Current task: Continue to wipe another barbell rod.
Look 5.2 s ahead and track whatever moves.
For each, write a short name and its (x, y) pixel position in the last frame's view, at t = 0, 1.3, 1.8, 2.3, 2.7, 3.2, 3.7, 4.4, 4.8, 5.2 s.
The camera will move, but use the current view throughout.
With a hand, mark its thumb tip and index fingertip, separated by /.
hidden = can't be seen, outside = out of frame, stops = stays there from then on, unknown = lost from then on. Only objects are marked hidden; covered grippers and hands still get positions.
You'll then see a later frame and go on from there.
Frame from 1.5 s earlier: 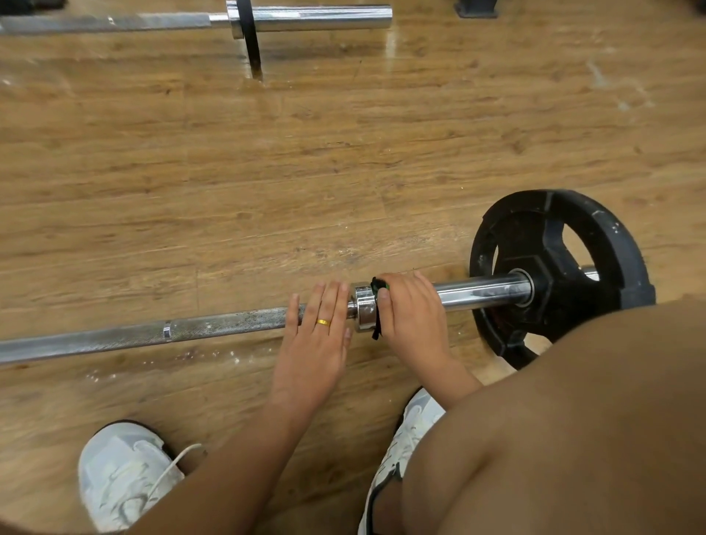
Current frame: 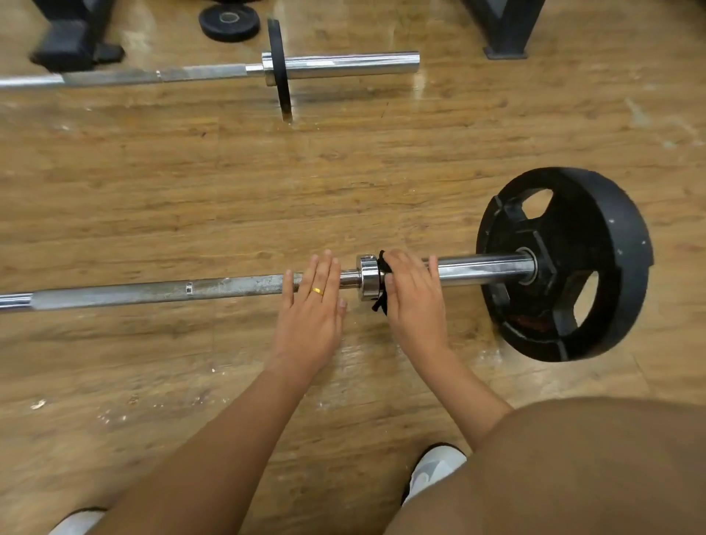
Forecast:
green cloth with black trim: (384, 280) (379, 236) (377, 220) (390, 234) (357, 253) (359, 268) (360, 286) (362, 296) (367, 323) (369, 333)
barbell with large black plate: (342, 280) (335, 228) (335, 218) (338, 235) (328, 261) (329, 277) (329, 286) (329, 307) (331, 329) (331, 341)
left hand: (339, 296)/(331, 260) (341, 255)/(326, 203) (344, 248)/(327, 196) (345, 267)/(330, 215) (312, 263)/(305, 236) (314, 284)/(306, 254) (312, 295)/(305, 263) (314, 324)/(304, 286) (318, 350)/(305, 306) (322, 368)/(306, 323)
right hand: (394, 274)/(388, 256) (385, 241)/(383, 210) (385, 213)/(381, 190) (395, 216)/(392, 199) (363, 247)/(360, 231) (371, 257)/(363, 246) (368, 293)/(364, 264) (368, 286)/(363, 274) (373, 321)/(367, 301) (378, 323)/(370, 306)

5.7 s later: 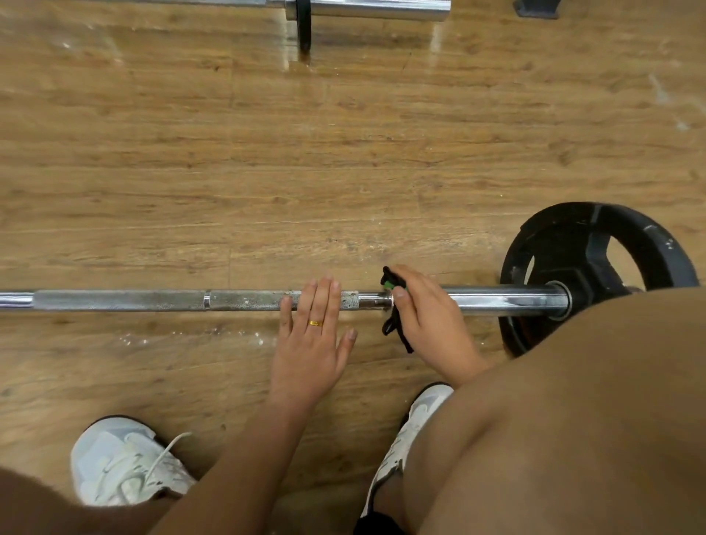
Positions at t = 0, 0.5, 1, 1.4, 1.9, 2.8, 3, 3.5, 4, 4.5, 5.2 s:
green cloth with black trim: (393, 302) (398, 307) (395, 292) (391, 279) (388, 251) (386, 212) (385, 209) (388, 207) (386, 206) (357, 192) (340, 208)
barbell with large black plate: (353, 300) (354, 313) (352, 305) (351, 284) (349, 253) (346, 219) (343, 214) (333, 211) (334, 214) (325, 215) (311, 216)
left hand: (348, 327)/(329, 280) (353, 342)/(329, 293) (355, 335)/(327, 285) (355, 308)/(328, 261) (350, 271)/(328, 229) (288, 204)/(279, 178) (266, 195)/(279, 166) (240, 216)/(241, 189) (232, 214)/(238, 189) (228, 216)/(237, 188) (226, 218)/(236, 195)
right hand: (400, 289)/(391, 269) (396, 285)/(388, 288) (398, 268)/(388, 267) (400, 260)/(391, 252) (392, 250)/(392, 230) (395, 202)/(392, 192) (395, 196)/(391, 186) (375, 218)/(384, 177) (382, 218)/(381, 178) (370, 207)/(364, 166) (360, 235)/(356, 190)

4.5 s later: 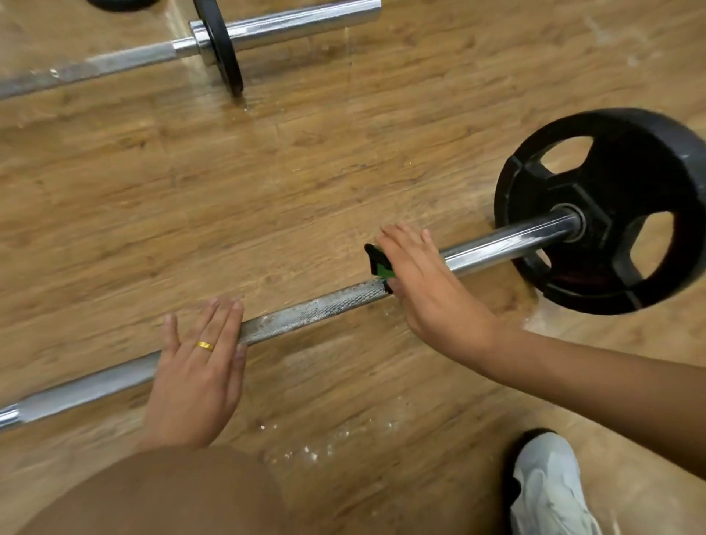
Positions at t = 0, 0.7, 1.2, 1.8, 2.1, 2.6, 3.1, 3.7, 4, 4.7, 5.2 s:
green cloth with black trim: (382, 266) (362, 285) (357, 299) (379, 308) (378, 317) (390, 335) (399, 354) (404, 366) (397, 353) (387, 325) (371, 303)
barbell with large black plate: (347, 298) (333, 305) (327, 312) (342, 320) (346, 331) (351, 359) (361, 384) (364, 392) (357, 379) (349, 340) (337, 317)
left hand: (238, 345)/(233, 303) (236, 349)/(234, 310) (237, 352)/(234, 314) (240, 362)/(239, 322) (245, 378)/(241, 334) (272, 417)/(250, 364) (279, 452)/(258, 393) (281, 459)/(261, 401) (277, 442)/(255, 386) (266, 398)/(245, 347) (259, 370)/(238, 321)
right hand: (401, 278)/(381, 234) (396, 308)/(376, 260) (393, 323)/(368, 272) (412, 343)/(387, 283) (409, 347)/(382, 287) (413, 366)/(396, 313) (429, 388)/(406, 332) (435, 398)/(410, 342) (435, 386)/(406, 331) (416, 358)/(395, 301) (394, 320)/(374, 278)

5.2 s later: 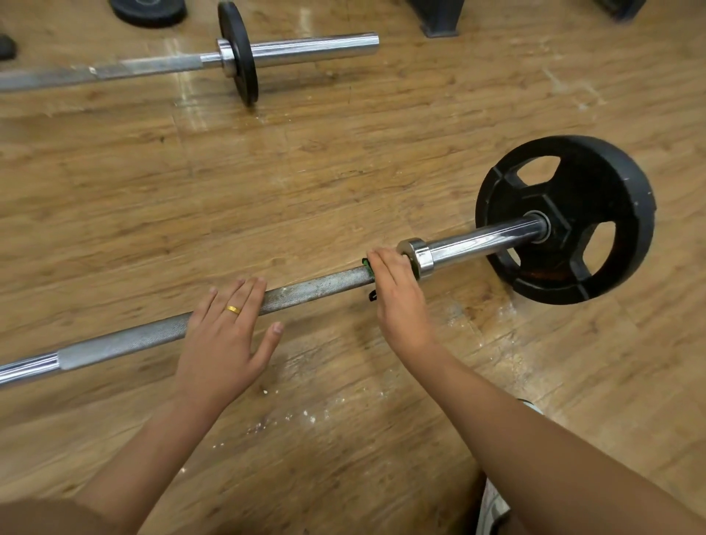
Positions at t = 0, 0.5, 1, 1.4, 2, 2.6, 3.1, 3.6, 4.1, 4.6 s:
green cloth with black trim: (371, 274) (373, 265) (371, 260) (368, 261) (360, 274) (355, 296) (359, 320) (408, 329) (411, 349) (404, 361)
barbell with large black plate: (343, 280) (338, 267) (327, 267) (335, 269) (332, 280) (332, 301) (329, 326) (356, 345) (355, 370) (359, 373)
left hand: (275, 320)/(256, 281) (272, 303)/(254, 268) (258, 309)/(248, 260) (265, 325)/(246, 272) (276, 336)/(248, 276) (285, 364)/(256, 302) (286, 395)/(259, 329) (283, 432)/(266, 365) (283, 465)/(273, 392) (284, 470)/(274, 395)
right hand: (390, 290)/(374, 251) (379, 275)/(360, 234) (383, 279)/(363, 234) (407, 273)/(367, 233) (370, 293)/(356, 253) (368, 304)/(351, 272) (374, 333)/(351, 296) (420, 342)/(408, 306) (422, 366)/(408, 324) (410, 374)/(399, 337)

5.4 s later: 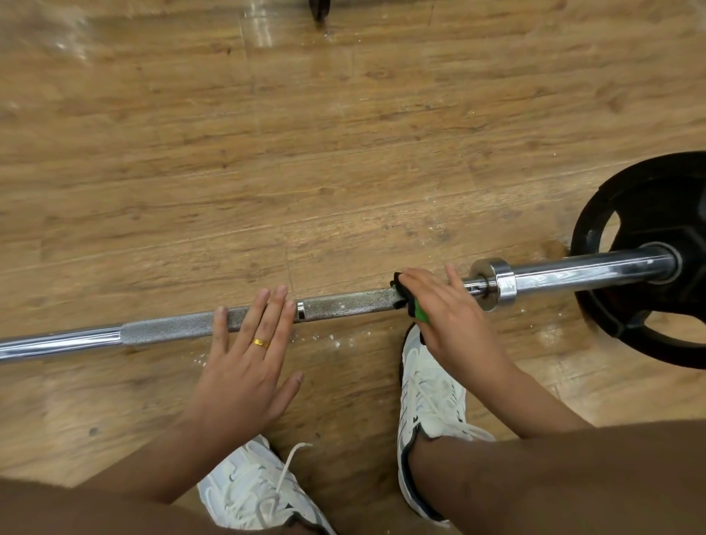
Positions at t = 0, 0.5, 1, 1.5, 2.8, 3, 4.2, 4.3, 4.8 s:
green cloth with black trim: (410, 299) (428, 285) (406, 282) (414, 264) (404, 226) (401, 225) (388, 214) (404, 211) (400, 219)
barbell with large black plate: (370, 300) (374, 290) (365, 279) (365, 264) (347, 223) (348, 220) (343, 211) (347, 210) (348, 219)
left hand: (299, 368)/(285, 301) (296, 355)/(284, 288) (295, 341)/(282, 275) (299, 326)/(284, 260) (295, 275)/(280, 200) (293, 273)/(280, 198) (296, 266)/(277, 194) (297, 266)/(279, 194) (300, 278)/(280, 205)
right hand: (425, 324)/(403, 278) (444, 307)/(423, 261) (423, 303)/(400, 259) (429, 282)/(404, 238) (422, 252)/(403, 203) (420, 245)/(405, 200) (403, 221)/(381, 185) (413, 213)/(395, 175) (414, 228)/(395, 192)

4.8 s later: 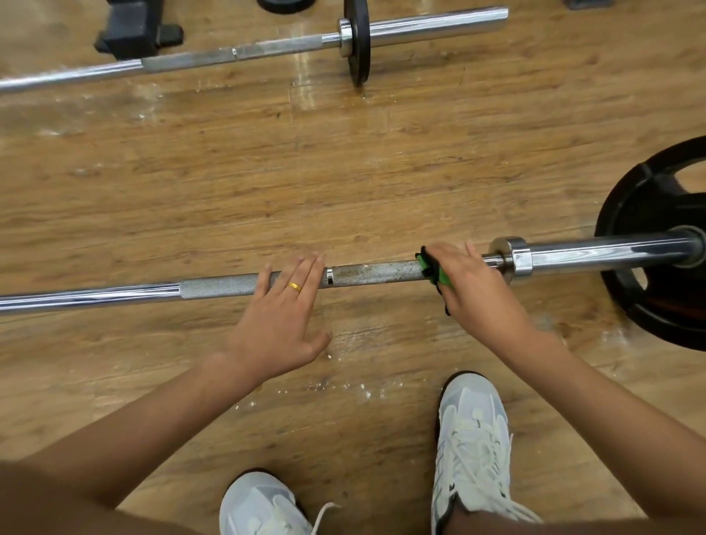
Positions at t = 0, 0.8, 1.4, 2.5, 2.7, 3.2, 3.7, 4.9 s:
green cloth with black trim: (435, 271) (393, 304) (383, 321) (360, 309) (385, 301) (412, 284) (413, 266) (392, 248)
barbell with large black plate: (383, 271) (366, 306) (358, 320) (341, 306) (357, 299) (369, 277) (372, 260) (361, 248)
left hand: (334, 329)/(318, 257) (337, 367)/(318, 294) (326, 383)/(318, 308) (326, 359)/(316, 293) (329, 353)/(317, 285) (324, 329)/(317, 262) (324, 305)/(315, 244) (303, 298)/(288, 230)
right hand: (448, 281)/(429, 246) (412, 317)/(388, 283) (416, 338)/(384, 297) (394, 328)/(357, 288) (416, 321)/(383, 279) (433, 290)/(399, 254) (432, 273)/(406, 237) (420, 264)/(391, 228)

